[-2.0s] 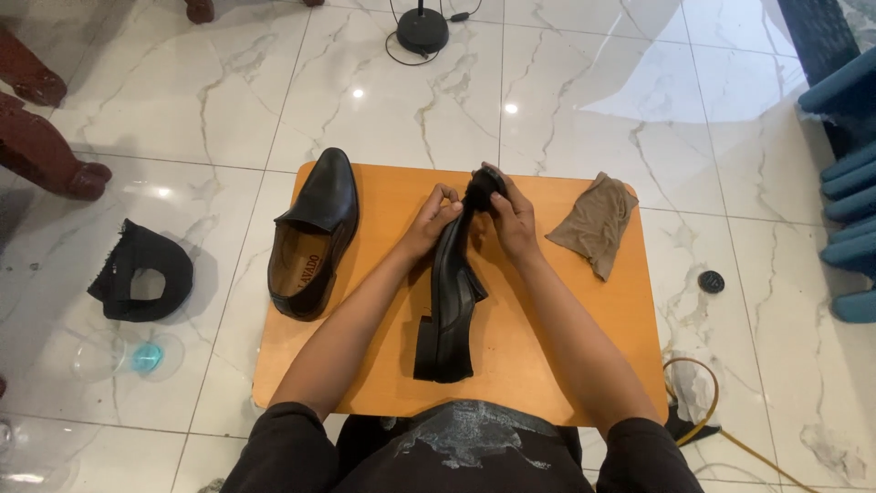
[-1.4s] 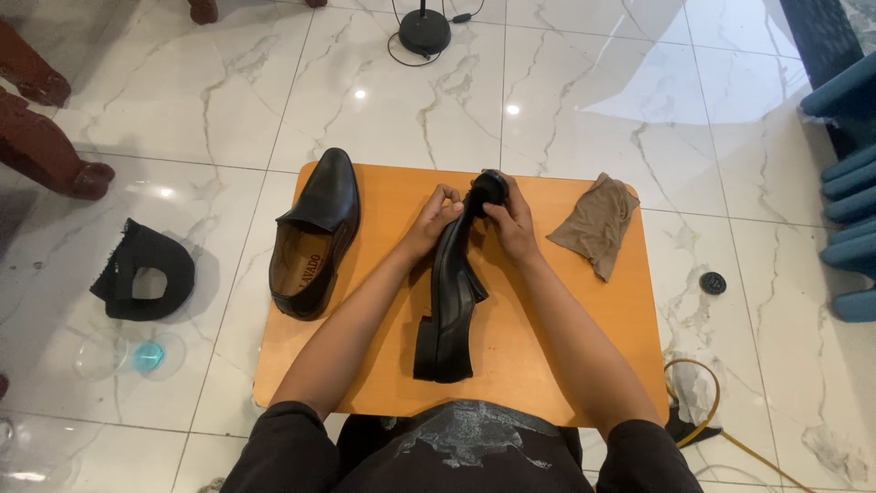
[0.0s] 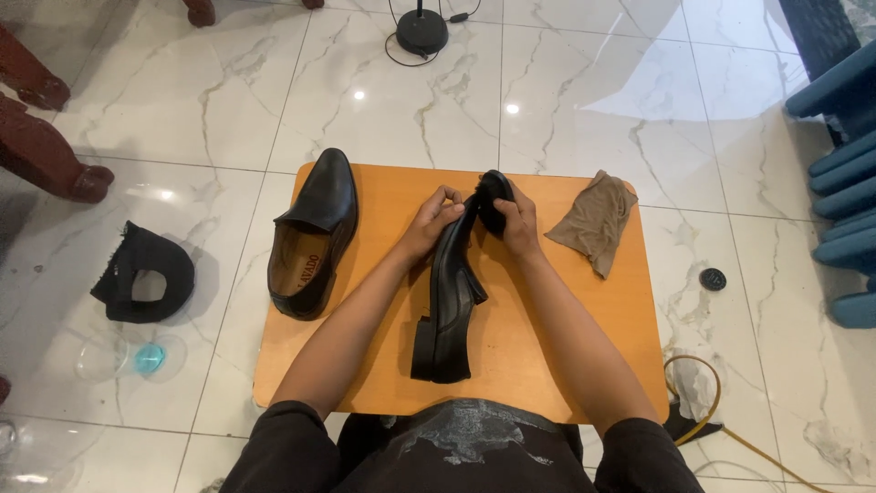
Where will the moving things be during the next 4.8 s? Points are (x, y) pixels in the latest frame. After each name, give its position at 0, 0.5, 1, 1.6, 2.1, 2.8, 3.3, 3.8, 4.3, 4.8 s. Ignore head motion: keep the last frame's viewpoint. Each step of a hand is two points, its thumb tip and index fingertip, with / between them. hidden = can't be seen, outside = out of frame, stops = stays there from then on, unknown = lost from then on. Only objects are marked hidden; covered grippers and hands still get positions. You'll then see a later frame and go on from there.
black leather loafer: (449, 293) (451, 299) (451, 299) (451, 299) (451, 299) (451, 299) (451, 299) (451, 299) (452, 293) (439, 277)
black oval shoe brush: (494, 197) (512, 228) (512, 242) (512, 242) (512, 242) (512, 242) (512, 242) (512, 242) (502, 239) (493, 222)
left hand: (464, 204)/(460, 205) (465, 229)/(488, 203) (417, 222)/(503, 231) (399, 141)/(478, 128) (394, 151)/(469, 143) (383, 147)/(462, 131) (397, 163)/(474, 145) (402, 169)/(471, 145) (474, 249)/(472, 197) (435, 231)/(462, 188)
right hand: (498, 198)/(486, 181) (513, 239)/(507, 194) (567, 177)/(499, 153) (590, 174)/(510, 160) (597, 87)/(526, 66) (593, 161)/(526, 167) (531, 78)/(494, 75) (571, 54)/(536, 35) (500, 260)/(513, 226) (496, 238)/(503, 228)

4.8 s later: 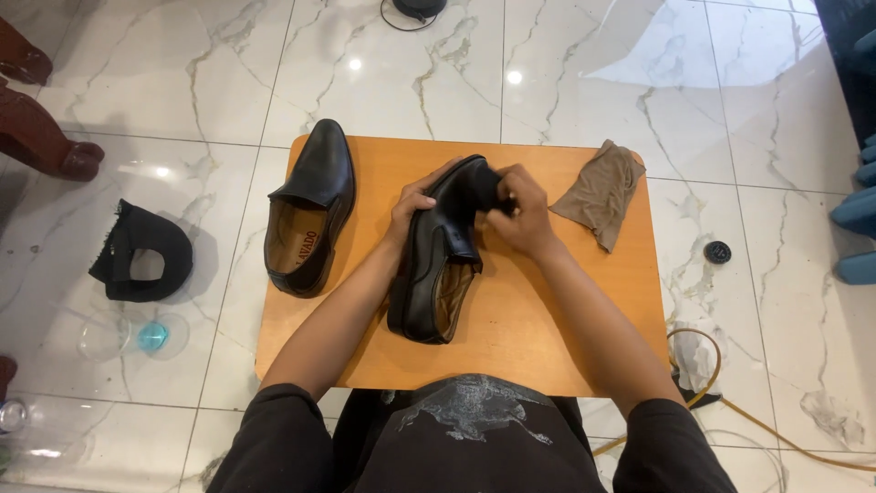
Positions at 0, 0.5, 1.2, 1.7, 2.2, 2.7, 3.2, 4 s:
black leather loafer: (438, 252) (436, 262) (442, 270) (445, 268) (430, 277) (428, 275) (433, 268) (427, 275)
black oval shoe brush: (494, 193) (493, 191) (483, 197) (493, 198) (462, 251) (456, 264) (436, 329) (442, 273)
left hand: (434, 204)/(462, 158) (444, 201)/(466, 163) (453, 205)/(470, 175) (458, 204)/(474, 173) (453, 207)/(477, 177) stops
right hand: (497, 211)/(505, 201) (500, 209)/(506, 199) (472, 212)/(483, 171) (478, 222)/(485, 178) (446, 285)/(438, 241) (448, 290)/(430, 251) (434, 360)/(414, 329) (425, 322)/(410, 279)

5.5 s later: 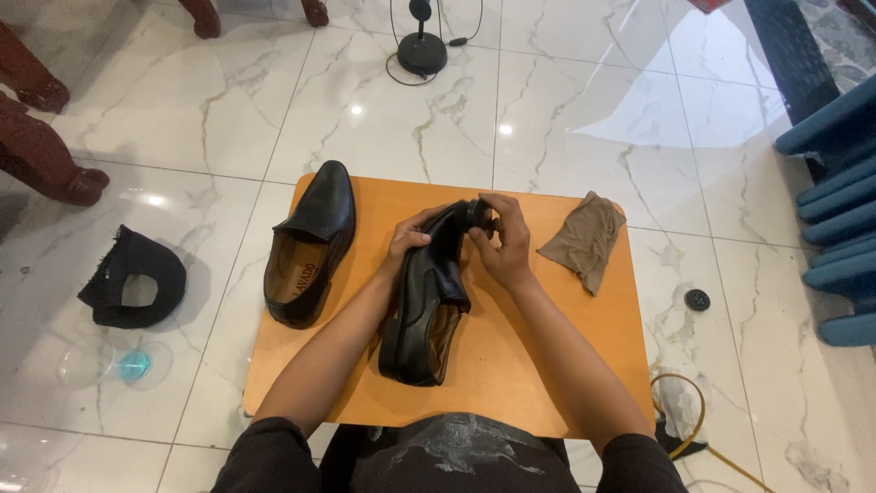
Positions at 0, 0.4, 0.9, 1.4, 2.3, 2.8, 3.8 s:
black leather loafer: (427, 293) (424, 296) (420, 292) (422, 291) (431, 284) (427, 261) (425, 248)
black oval shoe brush: (479, 216) (474, 211) (472, 211) (476, 212) (482, 212) (461, 241) (458, 245)
left hand: (431, 236)/(452, 204) (423, 238)/(450, 207) (439, 233)/(458, 203) (428, 236)/(450, 202) (442, 235)/(451, 211) (425, 211)/(425, 193) (410, 201)/(407, 184)
right hand: (471, 225)/(483, 193) (481, 220)/(488, 191) (475, 223)/(484, 192) (482, 221)/(486, 191) (489, 221)/(492, 192) (466, 242)/(465, 216) (466, 255)/(461, 223)

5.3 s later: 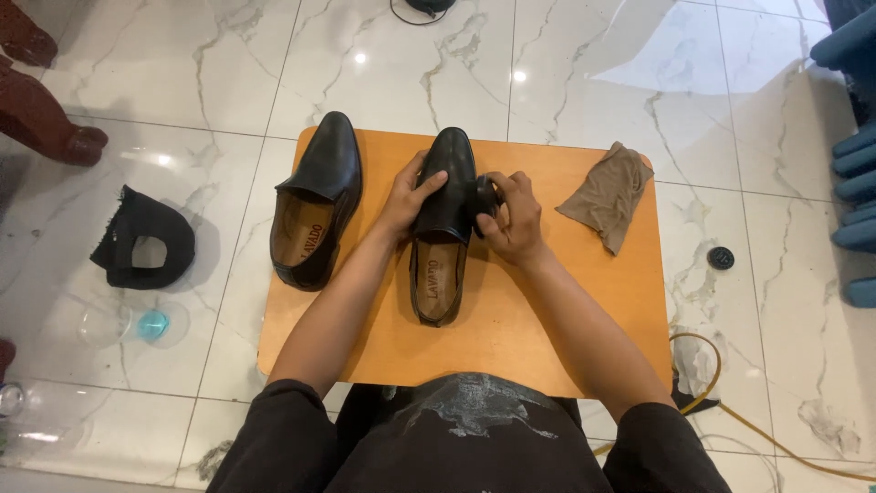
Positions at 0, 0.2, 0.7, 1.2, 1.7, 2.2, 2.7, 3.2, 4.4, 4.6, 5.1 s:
black leather loafer: (443, 226) (445, 228) (455, 241) (445, 247) (445, 247) (446, 248) (451, 252) (446, 256) stops
black oval shoe brush: (485, 200) (489, 187) (496, 176) (493, 171) (480, 175) (469, 189) (487, 178) (493, 177) (495, 171) (495, 169) (503, 172)
left hand: (446, 172)/(447, 151) (453, 180)/(453, 154) (446, 196)/(460, 192) (430, 166)/(467, 173) (431, 177)/(460, 147) (429, 189)/(451, 140) (448, 185)/(460, 143) (448, 191)/(464, 147) (446, 194)/(472, 150) (449, 193)/(473, 150) (453, 191)/(476, 151)
right hand: (475, 213)/(486, 174) (488, 199)/(495, 163) (500, 183)/(500, 158) (495, 190)/(509, 143) (476, 197)/(496, 150) (464, 213)/(475, 165) (494, 198)/(497, 160) (515, 190)/(500, 160) (522, 179)/(501, 154) (523, 176)/(501, 155) (531, 180)/(504, 148)

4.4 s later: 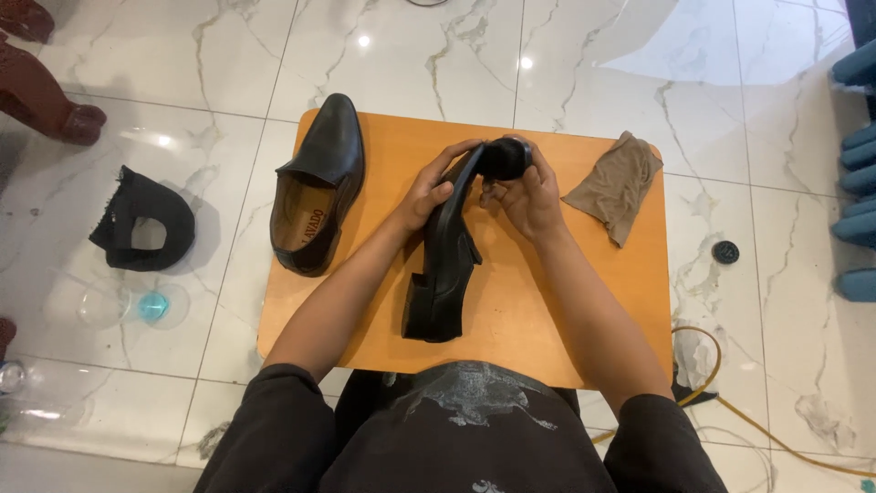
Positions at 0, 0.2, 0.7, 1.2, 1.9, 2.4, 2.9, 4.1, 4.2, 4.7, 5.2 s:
black oval shoe brush: (504, 159) (503, 157) (511, 159) (501, 165) (498, 158) (483, 177) (476, 205) (480, 194) (479, 189) (485, 179) (487, 180)
left hand: (453, 181)/(480, 136) (456, 180)/(482, 136) (460, 179)/(484, 137) (456, 170)/(480, 138) (460, 167)/(481, 138) (453, 162)/(476, 134) (456, 161)/(479, 136) (458, 166)/(483, 141) (453, 162)/(478, 137) (457, 161)/(481, 138) (460, 163)/(482, 141)
right hand: (531, 167)/(510, 141) (533, 164)/(510, 142) (541, 168)/(513, 135) (519, 174)/(502, 145) (492, 181)/(514, 141) (488, 210)/(500, 138) (476, 245)/(477, 167) (499, 201)/(485, 155) (498, 197)/(481, 152) (501, 174)/(497, 149) (507, 178)/(499, 149)

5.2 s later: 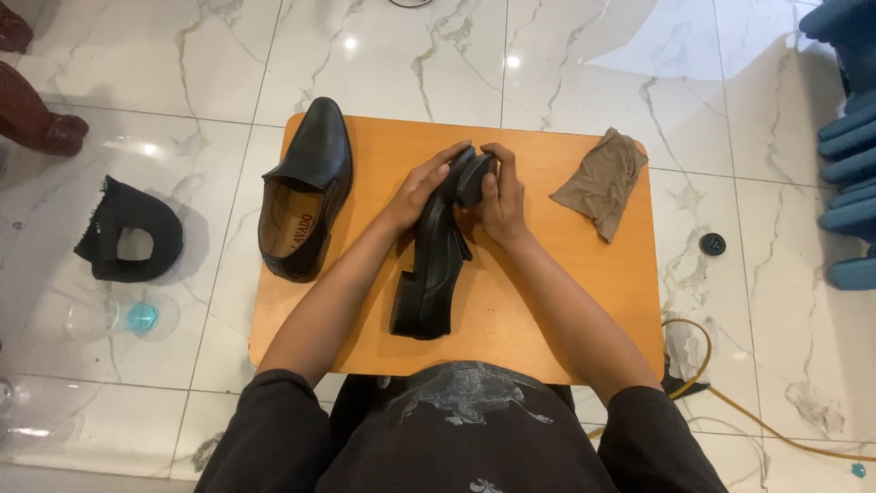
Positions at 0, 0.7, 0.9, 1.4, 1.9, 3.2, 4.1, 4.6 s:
black oval shoe brush: (474, 181) (459, 209) (479, 179) (458, 217) (471, 186) (463, 210) (461, 210) (480, 179)
right hand: (493, 178)/(485, 149) (479, 206)/(465, 170) (501, 176)/(489, 145) (478, 218)/(464, 175) (492, 188)/(478, 154) (477, 199)/(467, 169) (473, 205)/(465, 171) (494, 173)/(491, 158)

